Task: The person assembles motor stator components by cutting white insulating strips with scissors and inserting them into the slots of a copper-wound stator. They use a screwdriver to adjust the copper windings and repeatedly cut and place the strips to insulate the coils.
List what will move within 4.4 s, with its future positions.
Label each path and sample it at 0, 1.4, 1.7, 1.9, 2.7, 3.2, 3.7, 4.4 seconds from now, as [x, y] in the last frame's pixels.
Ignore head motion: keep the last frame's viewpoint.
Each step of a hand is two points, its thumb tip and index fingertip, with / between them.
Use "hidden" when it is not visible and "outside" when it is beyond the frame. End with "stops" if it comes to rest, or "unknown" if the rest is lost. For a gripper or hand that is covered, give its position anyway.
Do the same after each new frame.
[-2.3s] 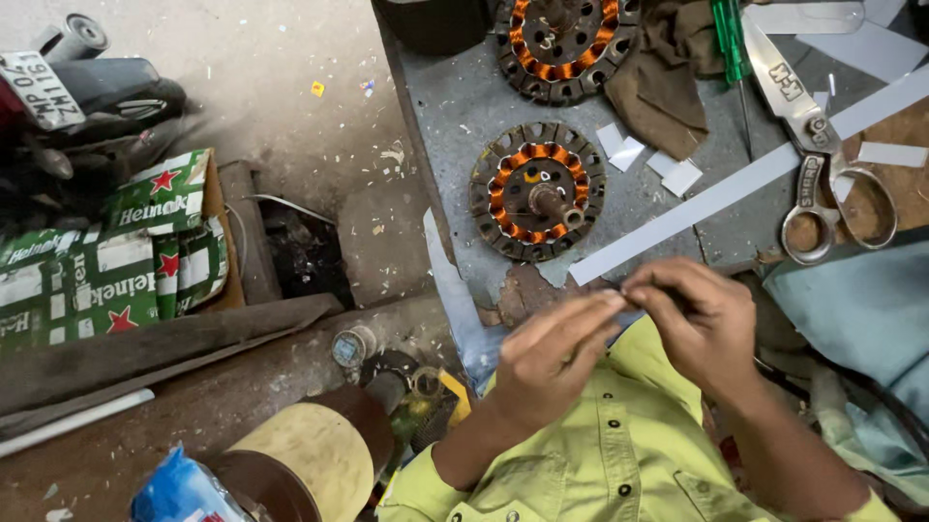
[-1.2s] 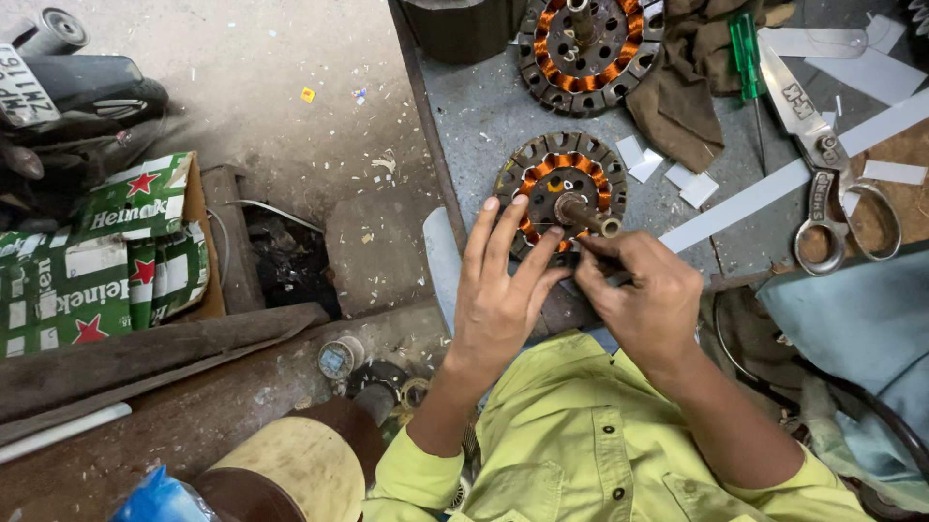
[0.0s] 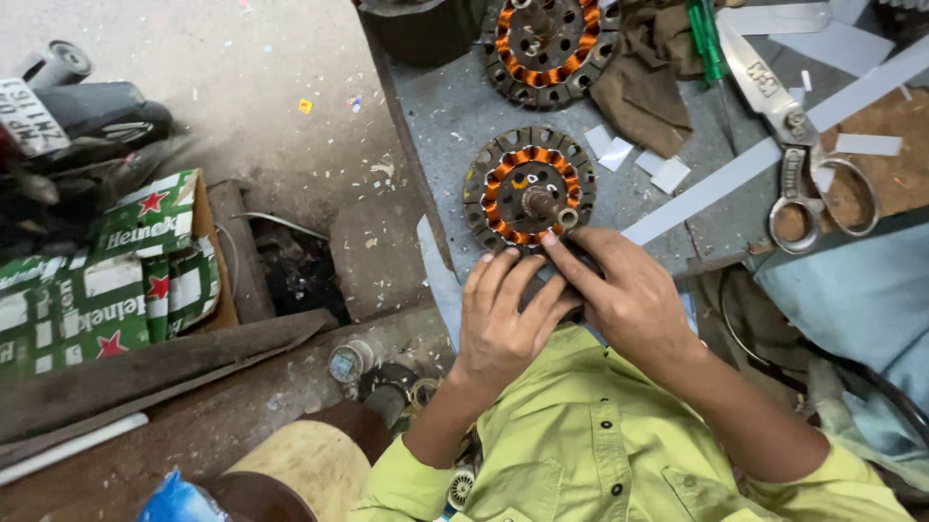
large steel scissors: [793, 128] hidden hidden hidden [889, 183] [745, 366] [690, 338] [838, 151]
long white insulating strip: [755, 161] hidden [615, 238] [638, 209] [920, 165] [807, 162] [756, 196] [817, 192]
left hand: [570, 301]/[559, 273] [585, 285]/[595, 262] [594, 290]/[604, 264] [592, 286]/[605, 264] [609, 288]/[644, 265] [657, 263]/[633, 224] [653, 261]/[646, 227] [639, 289]/[646, 266]
right hand: [577, 292]/[547, 241] [581, 217]/[568, 164] [612, 216]/[604, 155] [642, 189]/[651, 114] [867, 290]/[928, 204] [713, 417]/[723, 367] [675, 401]/[679, 352] [785, 223]/[878, 141]

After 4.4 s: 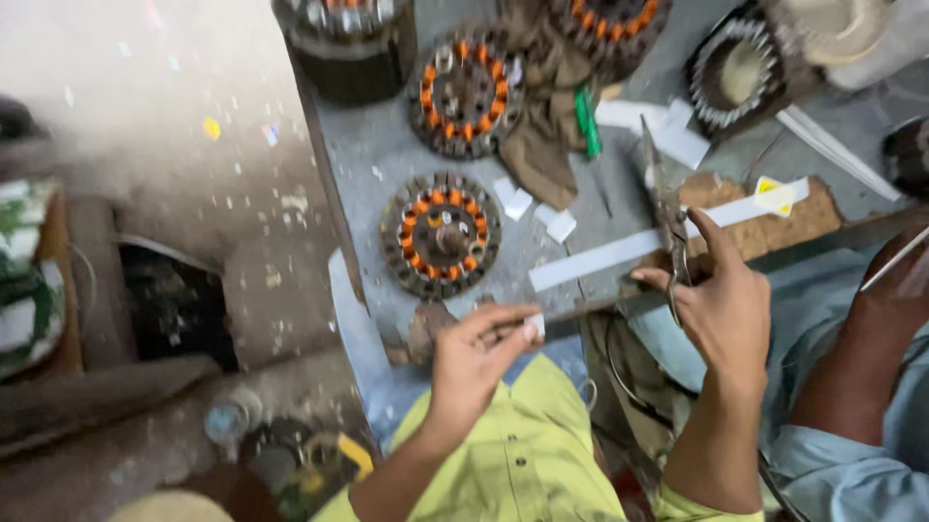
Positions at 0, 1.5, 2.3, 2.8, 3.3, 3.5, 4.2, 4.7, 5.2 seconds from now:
large steel scissors: [671, 225] [652, 200] stops
left hand: [527, 331]/[533, 310] [419, 253]/[414, 201] [431, 279]/[413, 240] [427, 288]/[414, 265] [431, 290]/[409, 268] [434, 290]/[415, 261] [459, 299]/[422, 265] [468, 298]/[441, 263] [469, 293]/[438, 268]
right hand: [638, 279]/[695, 220] [525, 304]/[530, 292] [473, 292]/[476, 273] [459, 300]/[460, 281] [453, 299]/[452, 278] [463, 291]/[463, 274] [475, 263]/[478, 256] [492, 251]/[500, 247] [502, 237]/[509, 237]

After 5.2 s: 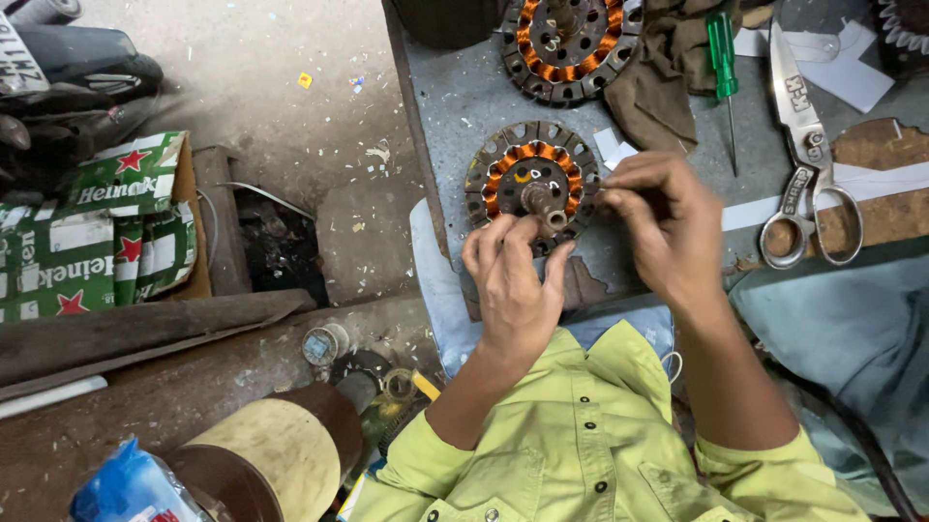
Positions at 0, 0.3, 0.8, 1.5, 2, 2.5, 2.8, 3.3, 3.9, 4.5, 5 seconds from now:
copper-wound stator with shaft: [531, 186] [533, 183] [533, 181] [534, 178] [532, 183] [526, 189] [519, 197] [529, 199] [517, 217] [506, 222] [550, 218]
left hand: [567, 249]/[537, 221] [565, 245]/[538, 220] [562, 244]/[541, 219] [560, 244]/[541, 221] [548, 255]/[529, 228] [523, 256]/[488, 221] [522, 250]/[494, 216] [541, 186]/[519, 157] [508, 201]/[534, 174] [514, 257]/[533, 224] [463, 186]/[485, 158]
right hand: [611, 190]/[620, 190] [604, 230]/[602, 213] [581, 229]/[583, 209] [588, 228]/[581, 210] [557, 231]/[563, 194] [562, 316]/[525, 294] [558, 122]/[571, 104] [569, 229]/[576, 211] [556, 229]/[561, 206] [555, 260]/[568, 220] [491, 271]/[583, 131]

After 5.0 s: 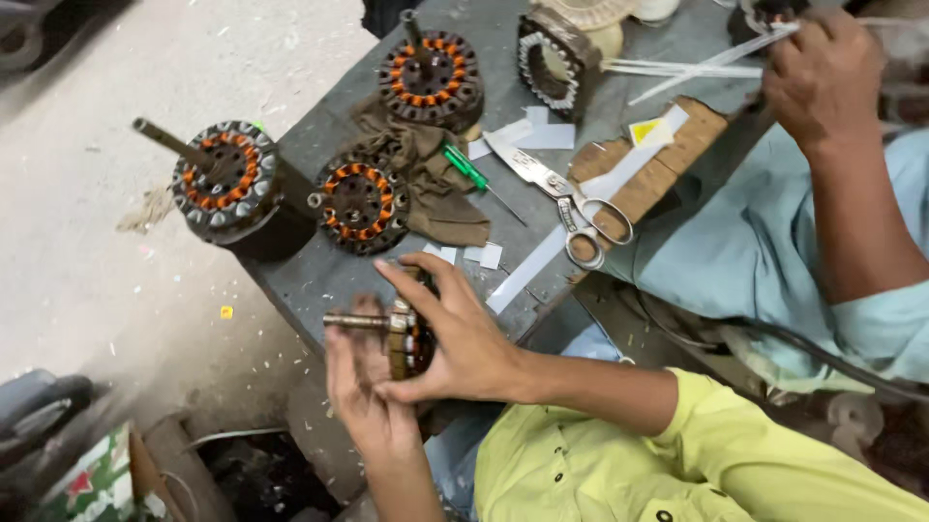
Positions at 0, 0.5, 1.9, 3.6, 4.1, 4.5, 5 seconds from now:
copper-wound stator with shaft: [409, 331] [384, 302] stops
large steel scissors: [560, 190] [560, 190] [560, 190] [638, 252] [568, 312] [578, 312] [586, 214]
long white insulating strip: [588, 209] [588, 209] [573, 225] [605, 192] [604, 192] [602, 192] [579, 215]
left hand: [335, 345]/[346, 314] [353, 331]/[327, 299] [362, 368]/[312, 373] [509, 294]/[500, 274] [520, 282]/[501, 251] [519, 281]/[501, 253] [523, 330]/[523, 321]
right hand: [391, 397]/[386, 265] [514, 317]/[504, 183] [484, 378]/[467, 325] [629, 312]/[642, 267] [595, 392]/[559, 328] [574, 381]/[568, 309] [576, 257]/[590, 185]

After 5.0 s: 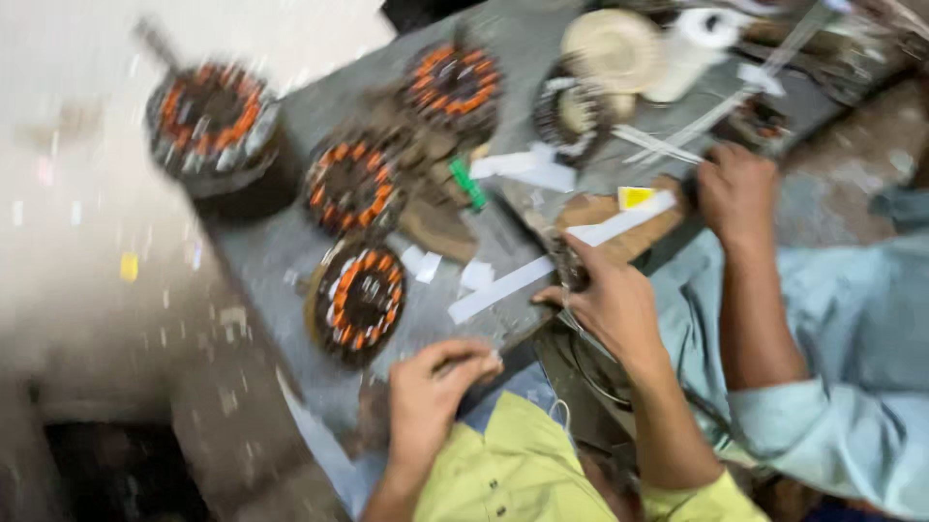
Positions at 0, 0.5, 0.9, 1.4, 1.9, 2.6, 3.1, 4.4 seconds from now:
copper-wound stator with shaft: [357, 299] [357, 299] [357, 299] [357, 299] [353, 299] [340, 306] [344, 306] [357, 297]
large steel scissors: [562, 261] [545, 235] stops
small white insulating piece: [493, 364] [459, 367] [458, 369] [454, 386] [393, 303] [350, 290] [318, 279] hidden
left hand: [482, 359]/[483, 349] [439, 370]/[442, 362] [442, 378]/[438, 358] [444, 391]/[438, 382] [309, 291]/[303, 258] [302, 303]/[309, 271] [306, 306]/[307, 275] [412, 361]/[382, 333]
right hand: [545, 299]/[573, 236] [475, 380]/[475, 359] [483, 379]/[477, 360] [486, 404]/[466, 370] [405, 311]/[406, 283] [328, 278]/[336, 265] [330, 285]/[330, 267] [471, 304]/[472, 282]

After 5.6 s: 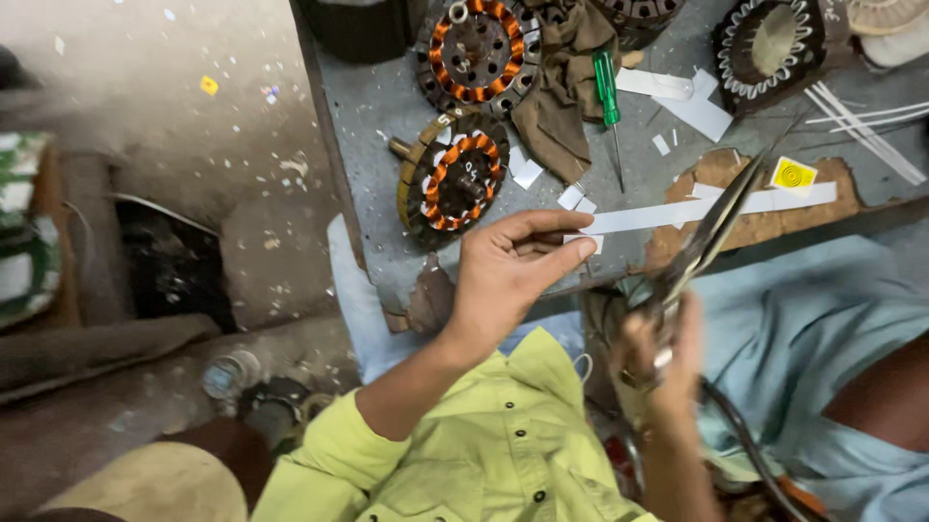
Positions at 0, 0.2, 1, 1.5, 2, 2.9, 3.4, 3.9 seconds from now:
copper-wound stator with shaft: [454, 177] [454, 177] [454, 177] [454, 177] [454, 177] [454, 177] [430, 179] [430, 181]
large steel scissors: [678, 278] [591, 318] [605, 292] [673, 197] [664, 177] stops
small white insulating piece: hidden hidden hidden [547, 292] [539, 270] [477, 199] hidden hidden
left hand: [584, 249]/[585, 221] [594, 241]/[594, 210] [596, 243]/[601, 211] [536, 279]/[541, 276] [520, 276]/[523, 264] [407, 223]/[404, 204] [398, 175]/[412, 147] [398, 177]/[410, 146]
right hand: [650, 312]/[639, 300] [586, 357]/[582, 310] [561, 342]/[590, 291] [639, 240]/[690, 178] [559, 292]/[561, 271] [487, 208]/[493, 186] [427, 161]/[429, 140] [428, 160]/[433, 144]

